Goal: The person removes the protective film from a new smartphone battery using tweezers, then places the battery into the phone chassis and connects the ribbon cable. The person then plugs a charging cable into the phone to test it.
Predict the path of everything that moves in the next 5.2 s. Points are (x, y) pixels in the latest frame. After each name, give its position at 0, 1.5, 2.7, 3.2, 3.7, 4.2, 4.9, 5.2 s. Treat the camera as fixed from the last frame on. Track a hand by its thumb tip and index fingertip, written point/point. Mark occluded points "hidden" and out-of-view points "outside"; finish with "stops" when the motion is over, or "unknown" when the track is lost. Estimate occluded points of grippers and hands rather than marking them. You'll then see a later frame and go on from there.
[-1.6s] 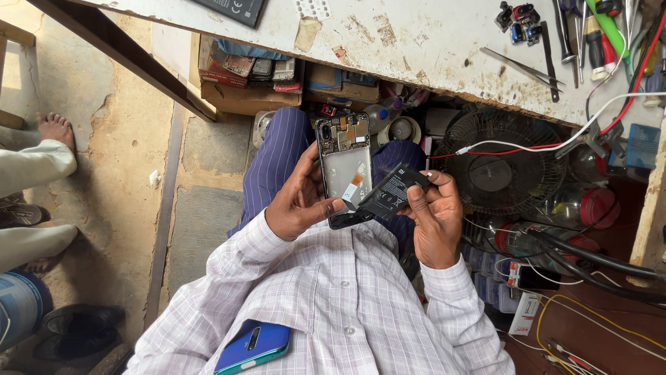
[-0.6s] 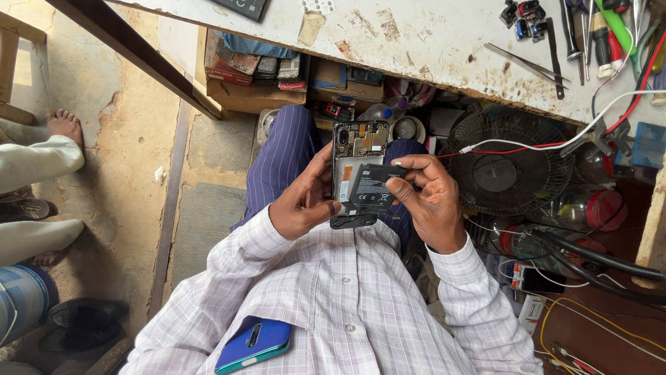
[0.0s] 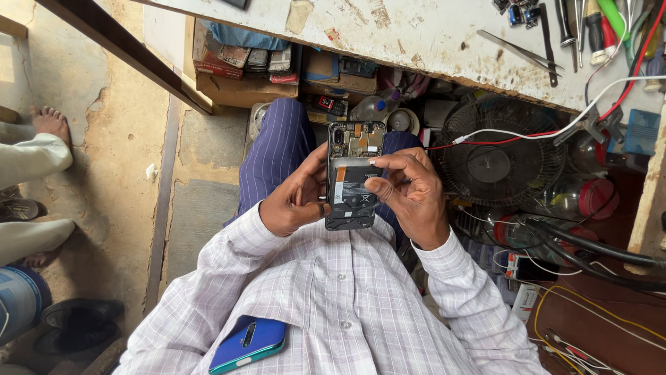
opened black smartphone: (354, 174) (344, 172) (340, 172) (341, 173) (343, 173) stops
black phone battery: (359, 187) (347, 181) (343, 181) (342, 179) (343, 180) (341, 179) (345, 186) (344, 186)
left hand: (328, 212)/(341, 134) (347, 157)/(348, 147) (348, 151)/(347, 140) (361, 171)/(341, 144) (364, 171)/(343, 145) (363, 169)/(342, 145) (350, 162)/(349, 130) (348, 162)/(346, 127)
right hand: (368, 185)/(375, 165) (357, 160)/(372, 128) (373, 150)/(380, 118) (359, 166)/(381, 125) (361, 156)/(381, 127) (355, 153)/(375, 130) (340, 155)/(373, 117) (336, 153)/(369, 116)

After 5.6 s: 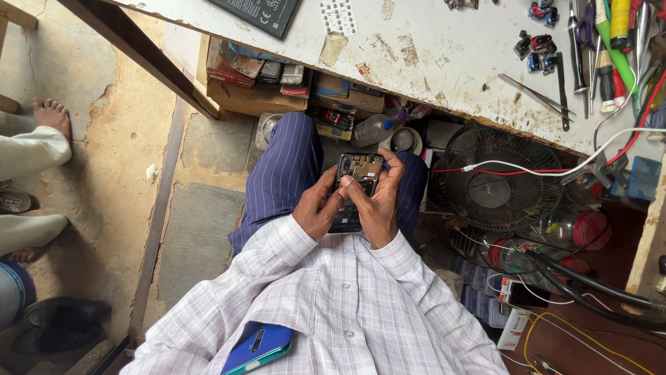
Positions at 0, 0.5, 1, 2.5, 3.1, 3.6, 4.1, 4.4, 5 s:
opened black smartphone: (355, 191) (356, 192) (355, 193) (344, 216) (340, 218) (343, 208) (356, 193) (355, 164) (379, 154)
black phone battery: (350, 206) (350, 208) (348, 209) (342, 225) (338, 225) (341, 215) (355, 201) (359, 170) (383, 157)
white charging cable: (583, 164) (583, 164) (583, 164) (583, 164) (583, 164) (583, 164) (583, 164) (583, 164) (566, 163)
left hand: (356, 180)/(358, 147) (359, 181)/(362, 152) (360, 179)/(365, 152) (361, 204)/(358, 133) (357, 200)/(354, 141) (356, 189)/(348, 134) (372, 185)/(371, 148) (366, 151)/(354, 126) (400, 180)/(376, 117)
right hand: (343, 172)/(378, 138) (346, 171)/(380, 138) (344, 171)/(380, 140) (359, 194)/(367, 138) (351, 194)/(349, 142) (359, 184)/(364, 129) (373, 166)/(398, 121) (379, 194)/(378, 172) (472, 153)/(478, 147)

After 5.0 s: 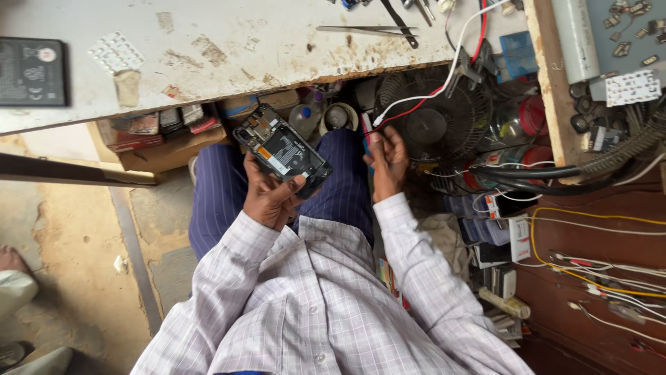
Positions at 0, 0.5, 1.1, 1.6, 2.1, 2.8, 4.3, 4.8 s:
opened black smartphone: (283, 152) (305, 142) (324, 144) (314, 135) (306, 133) (316, 149) (308, 114) (334, 136)
black phone battery: (288, 152) (310, 142) (329, 141) (319, 134) (312, 133) (323, 148) (316, 116) (340, 137)
white charging cable: (450, 75) (445, 65) (470, 78) (476, 85) (470, 87) (482, 87) (515, 29) (522, 31)
left hand: (312, 167)/(264, 118) (337, 153)/(294, 113) (341, 138)/(335, 118) (355, 149)/(296, 114) (354, 148)/(301, 113) (364, 160)/(318, 132) (362, 142)/(314, 109) (369, 181)/(335, 116)
right hand: (369, 107)/(378, 97) (381, 142)/(375, 127) (366, 161)/(368, 151) (374, 166)/(379, 159) (369, 161)/(373, 156) (381, 193)/(431, 184) (379, 161)/(403, 121) (356, 177)/(346, 107)

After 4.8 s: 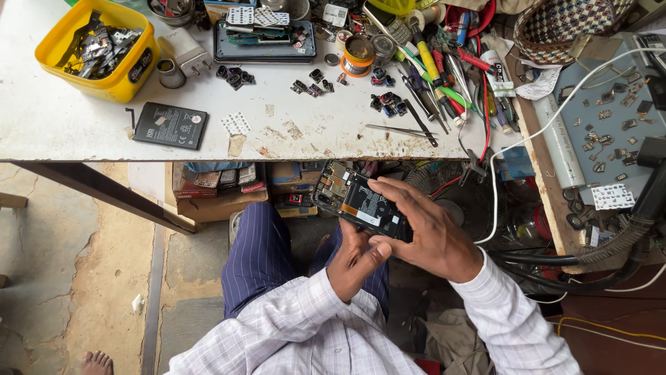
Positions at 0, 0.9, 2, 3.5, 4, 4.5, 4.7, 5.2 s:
opened black smartphone: (366, 203) (383, 230) (407, 154) (422, 137) (479, 39) (452, 38) (450, 38) (454, 51)
black phone battery: (370, 204) (387, 228) hidden hidden (481, 42) (455, 41) (453, 42) (458, 53)
white charging cable: (515, 145) (509, 139) (535, 123) (562, 92) (626, 33) (599, 16) (580, 31) (580, 31)
left hand: (391, 243)/(368, 189) (348, 222)/(358, 208) (397, 130)/(406, 112) (428, 46)/(435, 33) (353, 258)/(367, 237) (285, 266)/(293, 249) (293, 266)/(301, 251) (303, 268)/(306, 246)
right hand: (380, 241)/(379, 182) (400, 266)/(394, 204) (441, 155)/(387, 135) (431, 138)/(387, 106) (415, 43)/outside (390, 34)/outside (392, 38)/outside (411, 38)/outside

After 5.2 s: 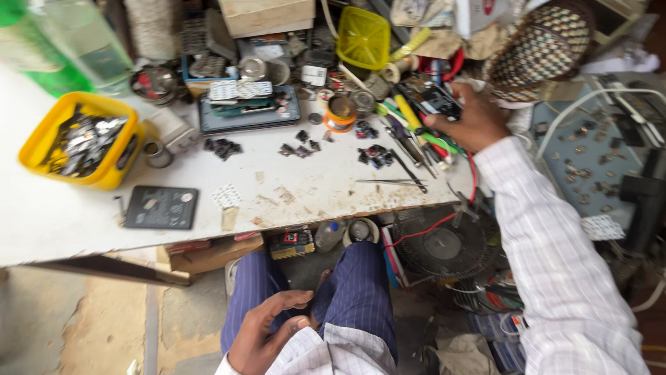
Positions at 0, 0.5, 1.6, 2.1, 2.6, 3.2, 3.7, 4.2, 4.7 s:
yellow plastic tub of parts: (83, 141) (83, 141) (83, 141) (83, 141) (83, 141) (74, 151) (242, 265) (279, 274) (254, 284)
metal tweezers: (389, 181) hidden (396, 153) hidden hidden hidden hidden hidden hidden
left hand: (306, 322)/(307, 298) (304, 322)/(302, 302) (289, 313)/(288, 297) (276, 292)/(270, 281) (155, 157)/outside (141, 165)/outside (267, 316)/(157, 227) (211, 326)/(233, 250) (195, 283)/(252, 245)
right hand: (389, 96)/(426, 37) (376, 167)/(372, 152) (386, 146)/(382, 119) (324, 148)/(326, 139) (336, 152)/(340, 146) (334, 152)/(337, 143) (320, 273)/(315, 227) (316, 311)/(321, 294) (250, 204)/(235, 169)

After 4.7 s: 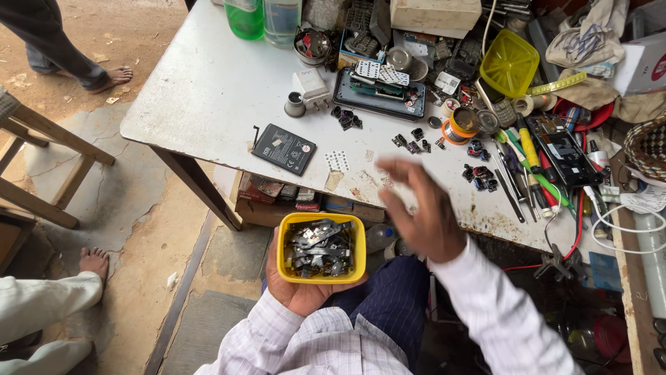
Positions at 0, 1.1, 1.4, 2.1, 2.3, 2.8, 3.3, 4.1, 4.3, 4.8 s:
yellow plastic tub of parts: (322, 248) (355, 225) (362, 225) (372, 228) (379, 231) (392, 234) (401, 239) (423, 244) stops
cluster of small black camera modules: (347, 118) (353, 171) (363, 201) hidden hidden hidden hidden hidden hidden hidden
cluster of small black camera modules: (412, 142) (412, 142) (412, 142) (412, 142) (408, 144) (398, 190) hidden hidden hidden hidden
cluster of black, red and blue camera modules: (480, 177) (480, 177) (480, 177) (480, 177) (480, 177) (480, 177) (480, 177) (456, 199) (453, 202) (422, 235)
left hand: (273, 225)/(330, 214) (315, 184)/(373, 183) (325, 183)/(381, 183) (336, 180)/(398, 182) (344, 179)/(408, 184) (358, 180)/(419, 187) (374, 185)/(435, 195) (397, 184)/(462, 193) stops
right hand: (364, 173)/(363, 139) (362, 166)/(320, 149) (364, 205)/(343, 185) (434, 131)/(390, 100) (423, 133)/(375, 102) (406, 192)/(379, 167) (491, 204)/(451, 166) (483, 211)/(458, 169) (479, 202)/(452, 163) (477, 194)/(449, 165)

